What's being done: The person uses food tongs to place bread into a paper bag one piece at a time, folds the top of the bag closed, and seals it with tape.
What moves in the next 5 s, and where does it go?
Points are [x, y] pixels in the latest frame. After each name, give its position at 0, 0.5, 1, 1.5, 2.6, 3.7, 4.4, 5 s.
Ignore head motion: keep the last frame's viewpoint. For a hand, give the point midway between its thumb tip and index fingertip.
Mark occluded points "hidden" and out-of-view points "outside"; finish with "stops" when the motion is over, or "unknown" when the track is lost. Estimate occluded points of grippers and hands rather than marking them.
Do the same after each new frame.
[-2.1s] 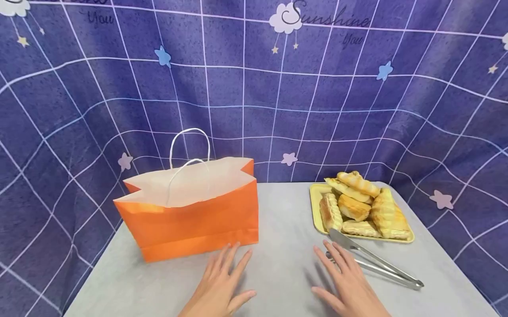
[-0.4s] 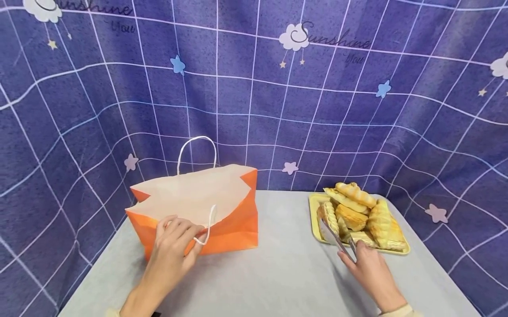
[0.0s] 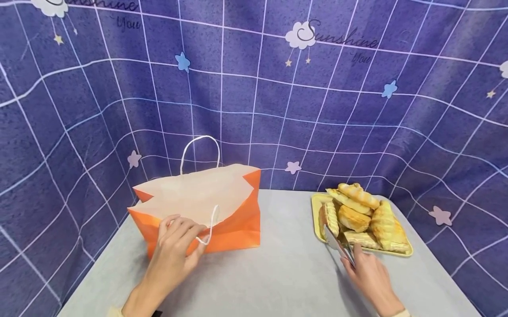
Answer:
orange paper bag: [199, 211] [199, 211] [200, 212] [198, 212] [201, 209] [222, 208] [221, 210] [220, 212]
metal tongs: [345, 251] [339, 243] [320, 220] [273, 209] [313, 207] [398, 215] [399, 216] [393, 211]
ridged rectangular pastry: [329, 218] [314, 207] [282, 179] [226, 175] hidden hidden hidden hidden
slim twisted bread roll: [359, 195] [359, 195] [359, 195] [359, 195] [359, 195] [359, 195] [365, 194] [358, 184]
left hand: [201, 234] [202, 232] [203, 231] [201, 233] [200, 227] [228, 234] stops
right hand: [343, 257] [336, 251] [318, 231] [275, 223] [311, 214] [395, 218] stops

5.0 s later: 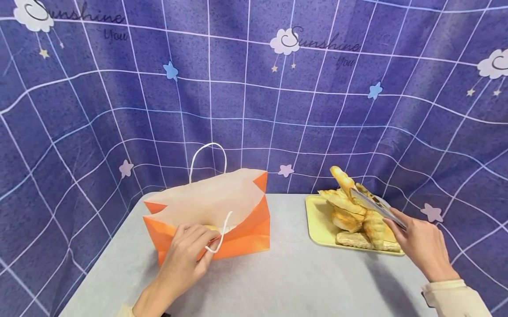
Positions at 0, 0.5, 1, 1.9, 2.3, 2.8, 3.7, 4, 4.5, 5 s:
metal tongs: [382, 210] [353, 200] [288, 193] [271, 200] [288, 201] [357, 209] [389, 251] [384, 251] [386, 251] [396, 253]
slim twisted bread roll: [348, 185] [309, 172] [240, 171] [222, 196] [234, 223] stops
left hand: [214, 239] [217, 238] [219, 238] [222, 236] stops
right hand: [382, 216] [353, 206] [292, 201] [274, 205] [291, 207] [355, 218] [386, 262] [379, 265] [385, 267] [391, 266]

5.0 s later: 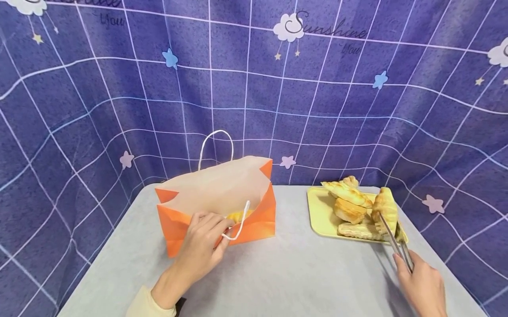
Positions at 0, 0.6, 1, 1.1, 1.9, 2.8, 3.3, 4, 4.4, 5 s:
metal tongs: [399, 245] [393, 238] [374, 226] [366, 220] [303, 203] [275, 202] [276, 198] [302, 202] [325, 199] [355, 213]
croissant: [385, 210] [373, 197] [348, 180] [339, 176] [268, 164] [241, 173] [213, 201] stops
right hand: [394, 258] [389, 249] [371, 234] [362, 229] [300, 212] [273, 209] [275, 210] [300, 212] [319, 210] [347, 223]

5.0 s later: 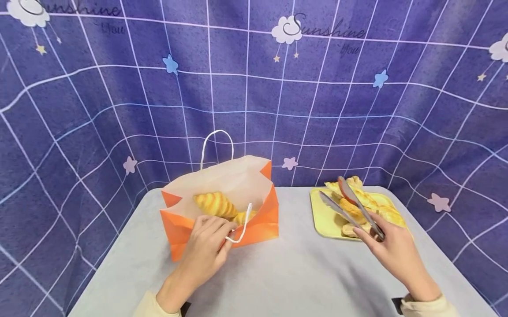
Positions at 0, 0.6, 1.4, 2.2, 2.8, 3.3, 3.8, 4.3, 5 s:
metal tongs: [358, 214] [381, 229] [409, 237] [409, 238] [411, 237] [418, 233] [410, 226] [380, 217] [322, 200]
braided yellow bread: [392, 217] [392, 217] [392, 217] [392, 219] [394, 214] [398, 204] [386, 192] [347, 178] [282, 163]
right hand: [351, 224] [375, 240] [406, 245] [404, 250] [406, 248] [413, 248] [405, 237] [377, 227] [320, 210]

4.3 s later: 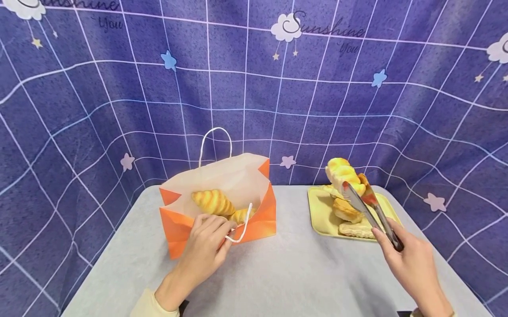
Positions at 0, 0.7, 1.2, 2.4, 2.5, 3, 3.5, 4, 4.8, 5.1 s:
metal tongs: [376, 217] [319, 199] [285, 198] [279, 197] [281, 197] [317, 193] [356, 199] [370, 218] [404, 251] [406, 251]
braided yellow bread: [344, 177] [280, 161] [244, 166] [237, 203] stops
right hand: [374, 226] [317, 209] [284, 209] [278, 210] [280, 209] [313, 208] [350, 212] [365, 229] [404, 260] [409, 258]

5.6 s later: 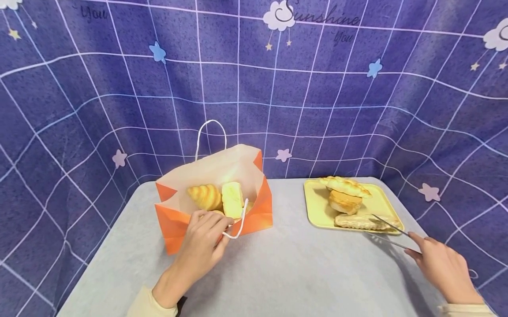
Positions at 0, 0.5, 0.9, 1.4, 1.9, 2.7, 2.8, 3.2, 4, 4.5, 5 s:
metal tongs: [398, 238] [398, 236] [398, 233] [401, 235] [402, 238] [390, 221] [382, 216] [338, 197] [254, 190] [262, 188] [281, 182]
long pale pastry: [367, 223] [367, 223] [367, 223] [359, 221] [363, 221] [341, 196] [332, 191] [281, 175] [202, 180] [213, 205] [225, 209]
right hand: [403, 244] [404, 242] [404, 241] [403, 243] [409, 248] [397, 230] [390, 226] [346, 206] [266, 198] [266, 194] [283, 194]

